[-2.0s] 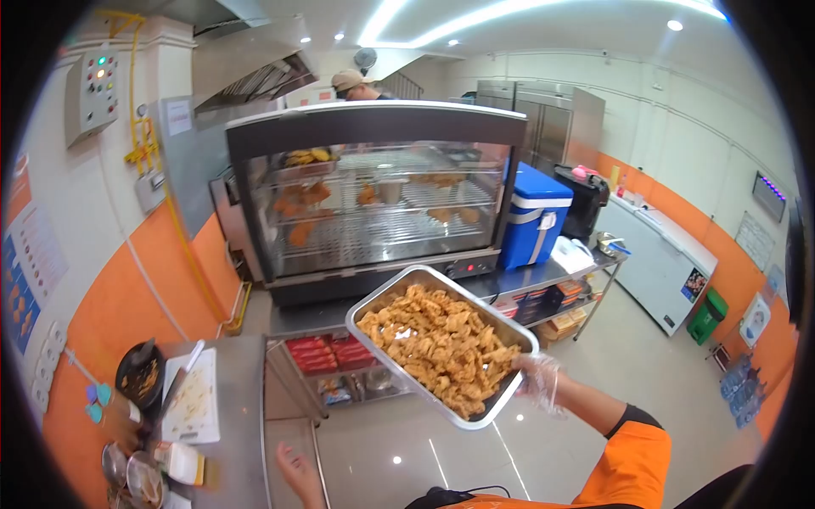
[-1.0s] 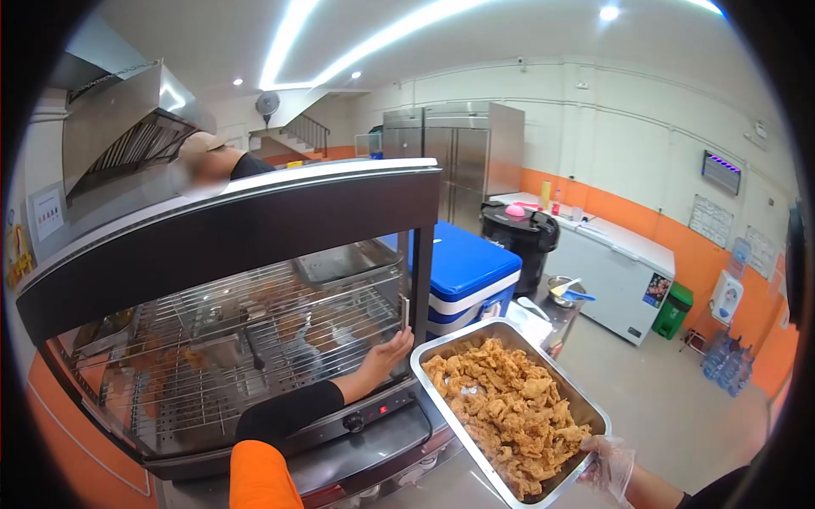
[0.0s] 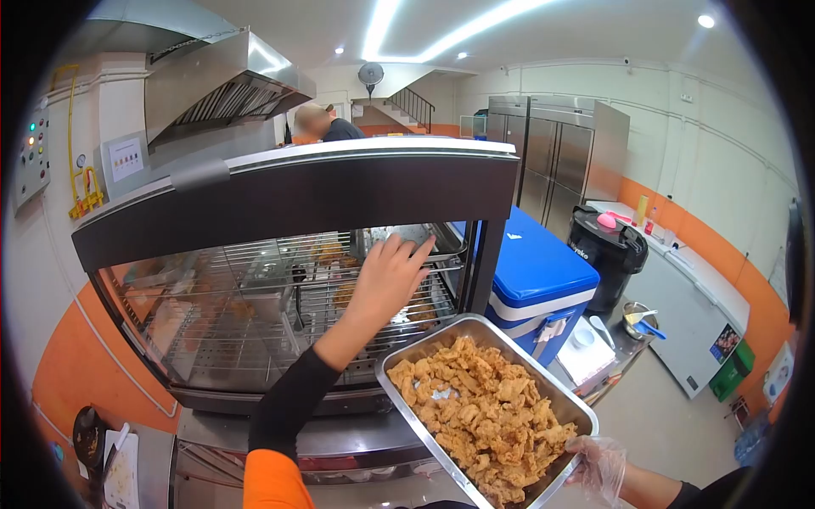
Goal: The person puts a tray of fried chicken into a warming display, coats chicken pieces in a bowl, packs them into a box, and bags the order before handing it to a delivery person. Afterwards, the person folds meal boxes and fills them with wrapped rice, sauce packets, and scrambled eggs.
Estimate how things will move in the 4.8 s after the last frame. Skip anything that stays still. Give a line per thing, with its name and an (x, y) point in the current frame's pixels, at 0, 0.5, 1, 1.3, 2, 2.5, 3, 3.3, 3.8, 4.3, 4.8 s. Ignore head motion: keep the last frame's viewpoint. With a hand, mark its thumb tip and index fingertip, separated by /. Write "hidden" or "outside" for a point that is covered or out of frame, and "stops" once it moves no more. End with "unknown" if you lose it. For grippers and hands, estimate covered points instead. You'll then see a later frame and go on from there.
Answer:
metal tray of fried chicken: (484, 414) (489, 431) (486, 379) (450, 319) (440, 298) (440, 298) hidden hidden hidden hidden hidden
empty metal tray: (414, 242) (354, 297) (317, 321) (317, 321) (317, 321) (317, 321) hidden hidden hidden hidden hidden
sliding glass door of the warmer: (216, 318) (216, 318) (216, 318) (277, 398) (427, 363) (393, 392) (393, 392) hidden hidden hidden hidden
left hand: (417, 270)/(427, 241) (354, 321)/(352, 318) (372, 414)/(333, 400) (384, 404)/(341, 394) (512, 377)/(476, 357) (531, 455)/(494, 447) outside unknown
right hand: (570, 445)/(562, 449) (578, 456)/(572, 458) (552, 414)/(543, 409) (489, 334)/(478, 336) (537, 454)/(523, 453) (482, 453)/(475, 448) outside unknown

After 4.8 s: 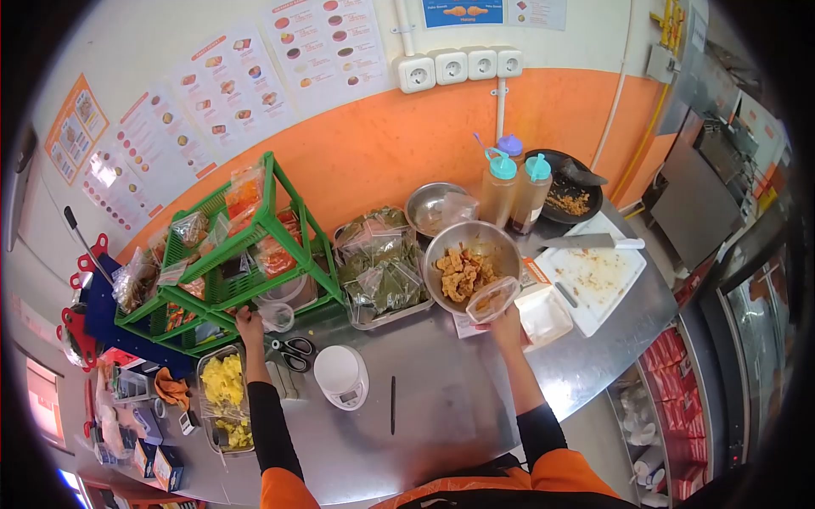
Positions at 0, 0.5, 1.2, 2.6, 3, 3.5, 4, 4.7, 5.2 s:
steel mixing bowl: (471, 267) (460, 360) (455, 382) (455, 382) (455, 382) (455, 382) (455, 382) (456, 390) (458, 394)
portion of sauced chicken pieces: (465, 274) (453, 368) (442, 388) (442, 388) (442, 388) (442, 388) (442, 388) (436, 402) (444, 400)
left hand: (254, 313)/(246, 306) (403, 392)/(391, 375) (473, 431)/(464, 426) (485, 447)/(483, 439) (477, 448)/(475, 440) (474, 455)/(474, 449) (488, 454)/(488, 446) (416, 422)/(406, 404) (502, 465)/(473, 451)
right hand: (498, 295)/(492, 296) (494, 384)/(487, 383) (480, 428)/(481, 424) (469, 381)/(456, 390) (471, 385)/(447, 388) (459, 398)/(448, 394) (462, 389)/(451, 391) (445, 415)/(441, 410) (451, 410)/(455, 406)

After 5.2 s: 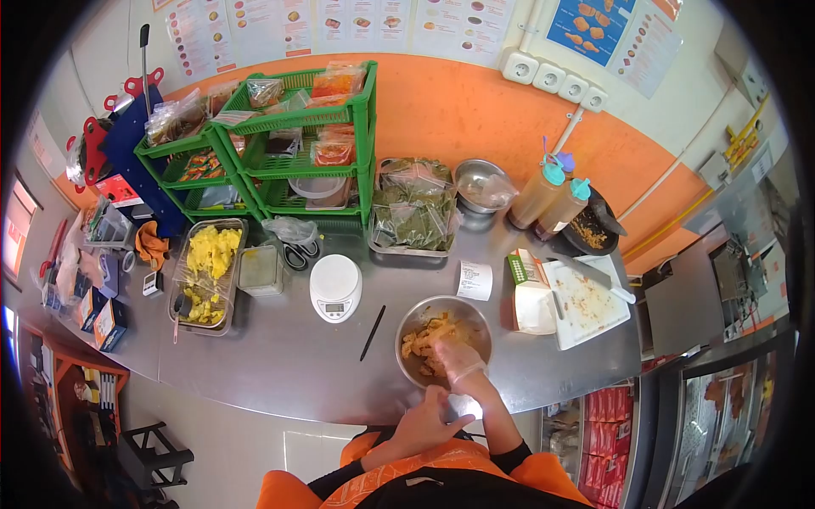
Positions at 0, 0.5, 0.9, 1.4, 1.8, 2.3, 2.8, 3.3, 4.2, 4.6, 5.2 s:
left hand: (468, 420)/(444, 398) (477, 407)/(473, 403) (473, 416)/(471, 411) (476, 423)/(475, 417) (398, 361)/(390, 345) (400, 363)/(397, 343) (406, 364)/(398, 341) (402, 366)/(396, 343) (394, 369)/(388, 345) stops
right hand: (435, 354)/(437, 352) (465, 331)/(451, 331) (466, 330)/(440, 324) (464, 329)/(438, 324) (424, 357)/(433, 332) (422, 352)/(426, 334) (436, 352)/(456, 329) (434, 367)/(427, 358) (429, 382)/(425, 370) (426, 356)/(438, 334) (430, 387)/(425, 383)

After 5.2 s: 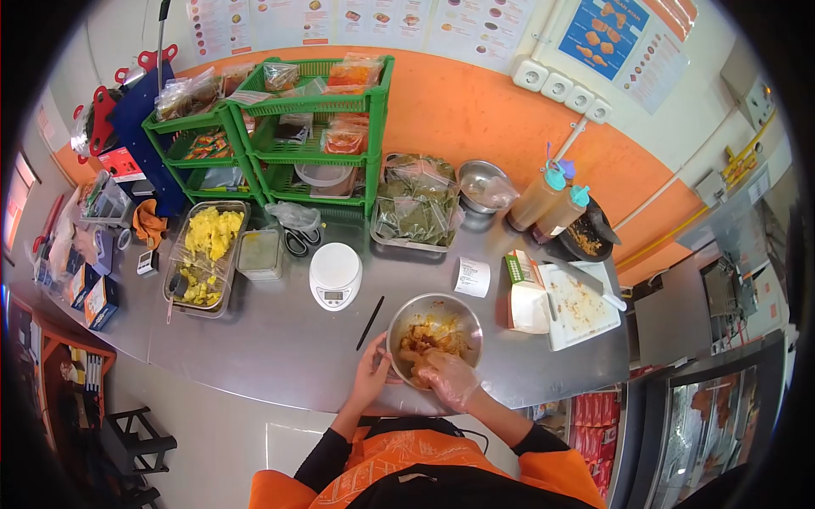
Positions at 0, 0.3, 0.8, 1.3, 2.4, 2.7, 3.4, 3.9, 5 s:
steel mixing bowl: (434, 341) (438, 344) (436, 344) (436, 341) (434, 350) (433, 353) (435, 350) (444, 351) (487, 363)
portion of sauced chicken pieces: (427, 347) (427, 339) (424, 353) (430, 336) (419, 348) (417, 353) (418, 351) (428, 351) (492, 368)
left hand: (390, 356)/(385, 333) (395, 358)/(390, 335) (391, 355)/(388, 332) (392, 356)/(388, 332) (388, 352)/(389, 329) (387, 356)/(387, 334) (390, 354)/(389, 332) (402, 357)/(398, 335) (455, 379)/(443, 366)
right hand: (427, 378)/(422, 374) (431, 360)/(429, 355) (422, 355)/(421, 334) (430, 364)/(423, 358) (424, 368)/(434, 342) (428, 339)/(433, 325) (428, 365)/(423, 353) (421, 379)/(429, 349) (492, 360)/(485, 341)

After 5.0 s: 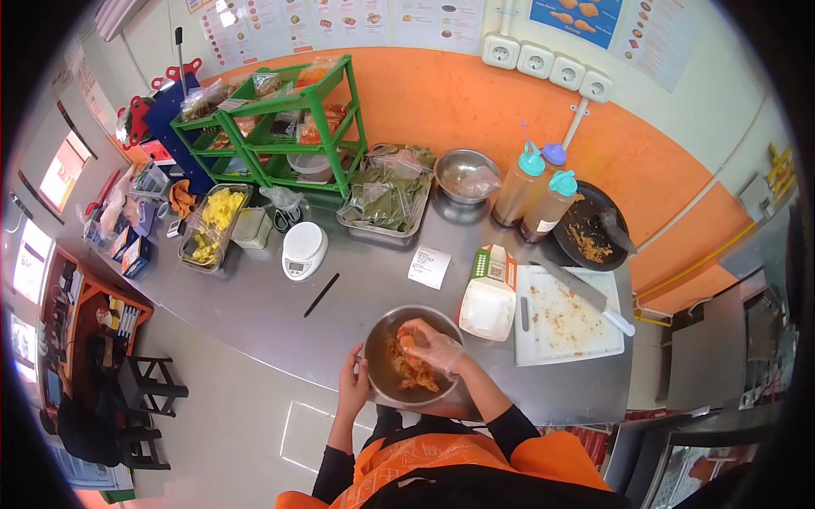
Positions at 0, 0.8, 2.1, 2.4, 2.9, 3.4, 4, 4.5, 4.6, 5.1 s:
steel mixing bowl: (413, 356) (414, 353) (414, 368) (405, 366) (394, 361) (394, 362) (427, 383) outside outside hidden
portion of sauced chicken pieces: (413, 361) (417, 367) (400, 383) (434, 359) (482, 322) stops
left hand: (365, 360)/(361, 345) (365, 354)/(364, 337) (367, 357)/(367, 347) (359, 356)/(360, 345) (341, 355)/(343, 347) (348, 363)/(347, 339) (383, 375)/(393, 343) outside outside outside
right hand: (406, 351)/(406, 330) (476, 305)/(482, 295) (380, 385)/(380, 375) (430, 352)/(429, 340) (488, 306)/(489, 305) (508, 312)/(501, 297) (452, 368)/(437, 337) outside outside unknown

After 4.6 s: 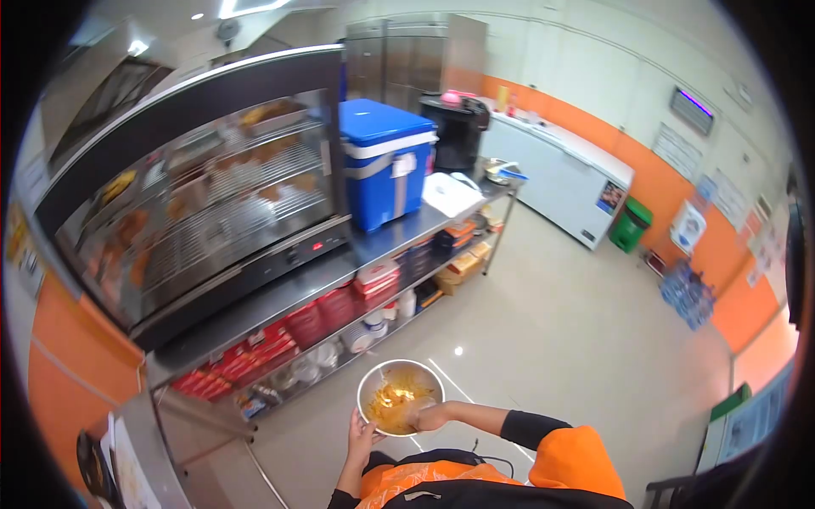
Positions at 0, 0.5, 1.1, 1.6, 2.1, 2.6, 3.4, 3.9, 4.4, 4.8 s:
steel mixing bowl: (400, 397) (488, 270) (497, 221) hidden hidden hidden hidden hidden hidden hidden
left hand: (374, 423)/(358, 407) (462, 283)/(456, 273) (481, 260)/(477, 261) (510, 365)/(508, 369) (488, 427)/(484, 431) outside unknown
right hand: (412, 428)/(411, 427) (510, 275)/(517, 284) (511, 225)/(510, 230) (446, 214)/(446, 216) (400, 342)/(402, 344) (189, 474)/(195, 472) unknown

